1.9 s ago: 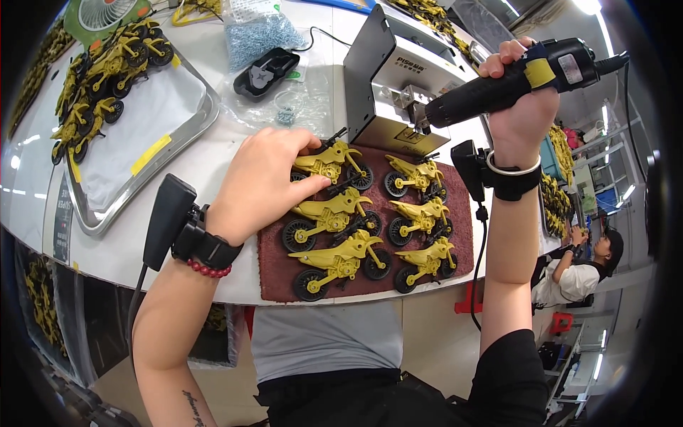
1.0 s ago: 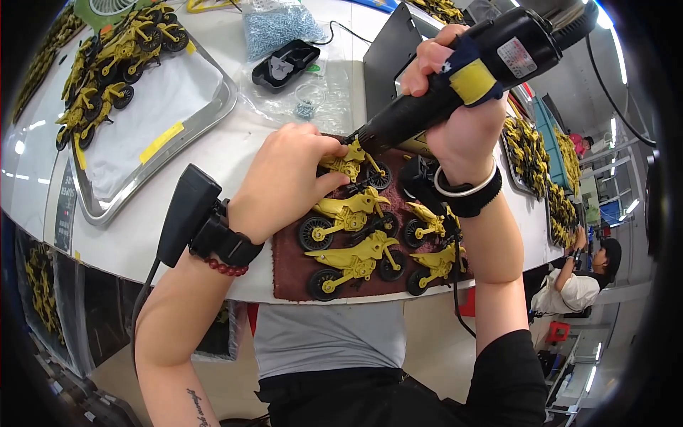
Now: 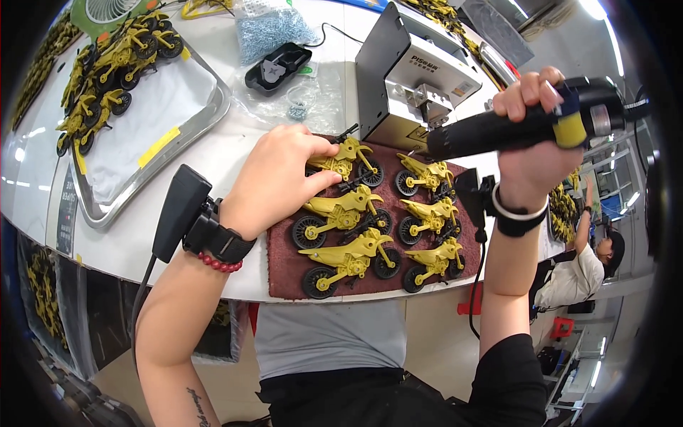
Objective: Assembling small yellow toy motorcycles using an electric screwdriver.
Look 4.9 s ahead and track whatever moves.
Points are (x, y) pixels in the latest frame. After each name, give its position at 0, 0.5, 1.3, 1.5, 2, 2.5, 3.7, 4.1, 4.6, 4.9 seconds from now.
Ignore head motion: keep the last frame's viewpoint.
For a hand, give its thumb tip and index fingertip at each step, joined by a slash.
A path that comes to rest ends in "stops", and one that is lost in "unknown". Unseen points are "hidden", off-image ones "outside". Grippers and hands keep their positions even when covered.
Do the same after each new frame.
black electric screwdriver: (528, 120) (486, 124) (559, 120) (547, 91) (514, 108) (418, 101) (523, 94) (403, 58) (385, 54) (478, 81)
right hand: (556, 94)/(547, 82) (484, 105)/(486, 85) (604, 111)/(593, 78) (580, 76)/(567, 58) (558, 84)/(534, 49) (394, 101)/(393, 59) (565, 70)/(538, 43) (405, 22)/(389, 6) (345, 36)/(342, 33) (557, 62)/(518, 24)

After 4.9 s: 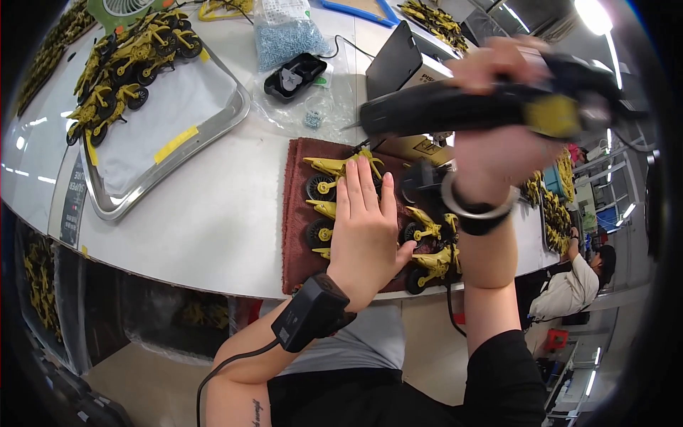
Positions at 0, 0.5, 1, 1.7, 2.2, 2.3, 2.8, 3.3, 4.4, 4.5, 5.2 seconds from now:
black electric screwdriver: (486, 104) (525, 101) (538, 172) (531, 163) (526, 97) (525, 94) (540, 157) (522, 145) (557, 188) (554, 191) (536, 182)
left hand: (408, 239)/(387, 178) (407, 239)/(388, 176) (425, 233)/(420, 180) (423, 214)/(425, 186) stops
right hand: (552, 89)/(522, 56) (539, 83)/(528, 67) (542, 155)/(541, 144) (526, 153)/(525, 143) (531, 68)/(526, 71) (527, 69)/(522, 72) (534, 139)/(535, 130) (508, 133)/(509, 125) (563, 179)/(561, 167) (557, 182)/(557, 171) (518, 176)/(526, 165)

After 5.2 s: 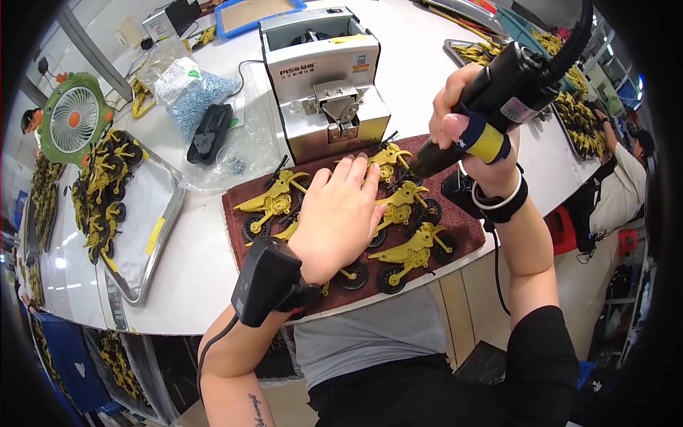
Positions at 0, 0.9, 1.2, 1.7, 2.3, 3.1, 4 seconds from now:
black electric screwdriver: (482, 112) (385, 16) (431, 55) (440, 95) outside (391, 19) (408, 108)
right hand: (447, 119)/(456, 96) outside (400, 26)/(388, 6) (404, 101)/(398, 67) outside outside (385, 116)/(394, 83)

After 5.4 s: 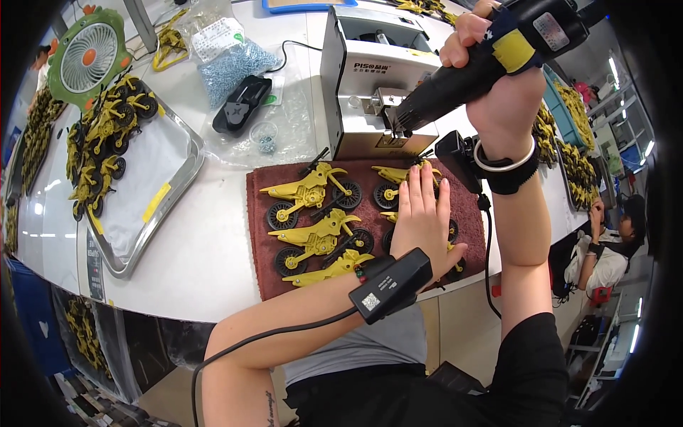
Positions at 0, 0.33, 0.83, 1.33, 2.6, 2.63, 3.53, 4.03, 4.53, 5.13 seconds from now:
black electric screwdriver: (493, 59) (491, 105) (464, 106) (528, 70) (526, 217) (524, 217) (497, 86) (534, 183) (520, 174) (467, 57)
left hand: (463, 239)/(442, 178) (461, 240)/(433, 197) (460, 242)/(436, 189) (465, 245)/(446, 185) (409, 236)/(410, 218) stops
right hand: (499, 25)/(478, 15) (482, 87)/(475, 71) (439, 100)/(444, 82) (553, 53)/(521, 27) (509, 224)/(519, 195) (508, 223)/(518, 194) (526, 51)/(492, 30) (540, 175)/(544, 152) (519, 168)/(523, 149) (481, 8)/(459, 5)

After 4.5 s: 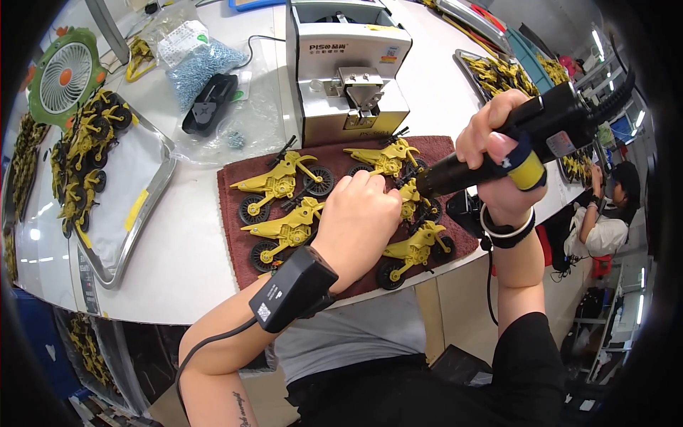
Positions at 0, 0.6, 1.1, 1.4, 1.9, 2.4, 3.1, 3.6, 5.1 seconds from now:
black electric screwdriver: (504, 141) (431, 21) (558, 184) (539, 187) (531, 189) (580, 169) (463, 27) (486, 212) (458, 29)
left hand: (391, 216)/(391, 198) (393, 216)/(392, 199) (392, 215)/(392, 197) (393, 217)/(393, 199) (390, 215)/(389, 198) (399, 218)/(398, 192) (455, 254)/(429, 195) stops
right hand: (502, 135)/(505, 113) outside (580, 186)/(575, 149) (549, 184)/(552, 158) (529, 192)/(535, 165) (614, 187)/(608, 133) outside (541, 233)/(541, 165) outside

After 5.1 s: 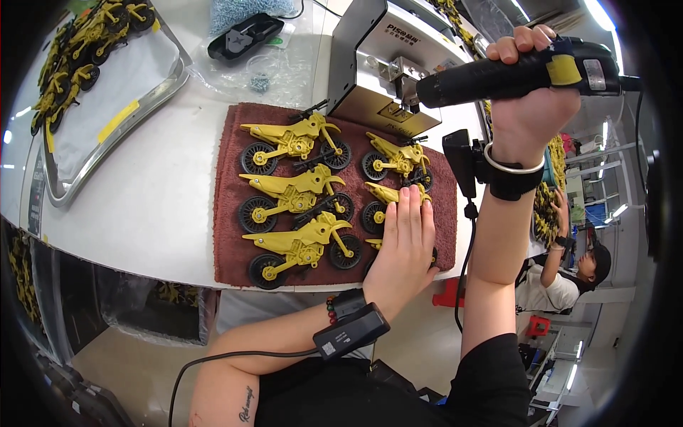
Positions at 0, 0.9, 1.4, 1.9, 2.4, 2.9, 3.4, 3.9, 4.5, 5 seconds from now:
black electric screwdriver: (521, 73) (504, 176) (494, 164) (553, 139) (534, 129) (519, 285) (507, 286) (528, 91) (537, 238) (520, 255)
left hand: (432, 264)/(423, 205) (432, 267)/(418, 215) (431, 268)/(419, 214) (435, 267)/(428, 206) (396, 275)/(407, 239) (390, 267)/(398, 244) stops
right hand: (562, 57)/(542, 45) (535, 171)/(534, 144) (522, 160)/(521, 127) (620, 155)/(606, 123) (599, 130)/(574, 101) (545, 316)/(554, 281) (527, 325)/(543, 288) (603, 100)/(575, 68) (584, 257)/(586, 231) (549, 278)/(553, 246)

